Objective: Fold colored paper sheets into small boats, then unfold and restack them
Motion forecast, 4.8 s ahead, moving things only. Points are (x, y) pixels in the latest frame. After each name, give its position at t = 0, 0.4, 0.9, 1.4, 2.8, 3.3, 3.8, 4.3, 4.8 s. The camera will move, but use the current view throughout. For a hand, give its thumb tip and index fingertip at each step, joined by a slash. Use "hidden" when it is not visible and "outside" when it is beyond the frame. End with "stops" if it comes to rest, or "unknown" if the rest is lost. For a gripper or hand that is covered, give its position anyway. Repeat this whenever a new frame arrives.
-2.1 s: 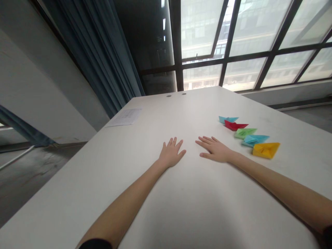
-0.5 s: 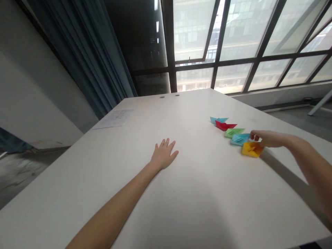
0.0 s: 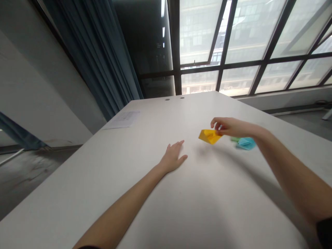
yellow origami paper: (210, 136) (182, 145) (183, 148) (182, 148) (181, 145) (182, 145) (189, 140) (185, 138) (187, 138)
left hand: (186, 156)/(185, 142) (183, 145)/(183, 141) (183, 146)/(185, 144) (181, 144)/(184, 142) (183, 143)/(185, 140) (177, 141)/(183, 146) (189, 154)/(178, 135) (176, 140)/(173, 141) (178, 142)/(175, 142)
right hand: (219, 133)/(213, 130) (189, 148)/(185, 146) (189, 147)/(184, 149) (184, 147)/(192, 148) (186, 143)/(185, 131) (192, 139)/(188, 138) (195, 138)/(193, 131) stops

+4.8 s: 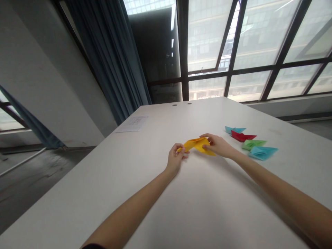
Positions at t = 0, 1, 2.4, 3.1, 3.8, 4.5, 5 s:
yellow origami paper: (197, 145) (200, 159) (190, 156) (189, 150) (184, 148) stops
left hand: (187, 148)/(184, 148) (190, 160)/(193, 149) (183, 145)/(186, 151) (188, 149)/(180, 143) (183, 146)/(177, 144) stops
right hand: (204, 145)/(200, 138) (198, 150)/(198, 152) (198, 157)/(193, 154) (194, 152)/(190, 143) (191, 155)/(190, 142) (190, 152)/(190, 143) (194, 154)/(190, 142)

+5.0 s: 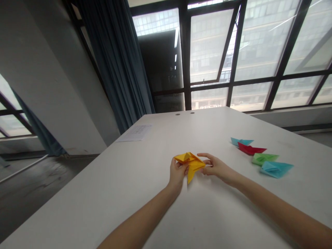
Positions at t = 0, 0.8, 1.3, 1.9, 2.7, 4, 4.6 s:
yellow origami paper: (191, 163) (192, 160) (197, 165) (202, 170) (204, 173) (208, 183) (212, 188)
left hand: (190, 163)/(183, 158) (186, 163)/(183, 157) (191, 161)/(187, 161) (199, 168)/(197, 170) (182, 161)/(181, 162) (194, 166)/(191, 173) (200, 171)/(195, 176)
right hand: (201, 171)/(197, 157) (207, 166)/(200, 158) (204, 166)/(203, 163) (203, 164)/(204, 161) (211, 167)/(208, 160) (208, 166)/(209, 167) (209, 168)/(206, 168)

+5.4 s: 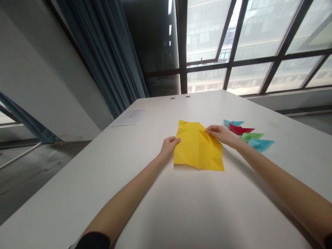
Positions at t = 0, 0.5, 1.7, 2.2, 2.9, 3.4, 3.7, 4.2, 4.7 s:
yellow origami paper: (198, 147) (198, 152) (198, 151) (192, 147) (190, 156) stops
light blue origami paper: (260, 145) (260, 145) (260, 145) (257, 146) (195, 143) (196, 146) (195, 148) (195, 147) (199, 154)
left hand: (182, 139)/(180, 143) (179, 146)/(177, 149) (198, 163)/(193, 148) (193, 156)/(187, 145) (192, 146)/(190, 140) (190, 149)/(190, 140) (191, 147)/(189, 140) (187, 150)/(189, 142) (196, 152)/(196, 150)

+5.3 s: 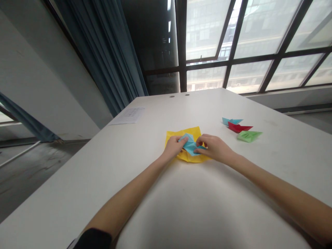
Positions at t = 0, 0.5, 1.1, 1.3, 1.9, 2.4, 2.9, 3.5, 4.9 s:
light blue origami paper: (191, 145) (186, 138) (188, 138) (190, 142) (193, 147) (198, 149) (191, 140) (189, 139) (198, 148)
left hand: (188, 138)/(187, 145) (179, 134)/(180, 137) (178, 130)/(180, 134) (182, 132)/(184, 137) (184, 132)/(188, 139) (195, 143)/(195, 142) (180, 136)/(182, 133) (182, 137)/(179, 134) (187, 141)/(178, 138)
right hand: (196, 150)/(198, 148) (198, 148)/(195, 147) (201, 136)/(202, 133) (200, 139)/(201, 137) (202, 147)/(194, 146) (198, 144)/(197, 145) (203, 135)/(204, 136) (199, 141)/(200, 141) (202, 135)/(199, 135)

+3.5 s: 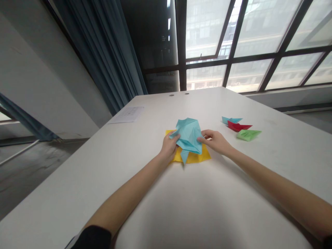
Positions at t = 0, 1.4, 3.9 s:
light blue origami paper: (188, 137) (198, 146) (189, 143)

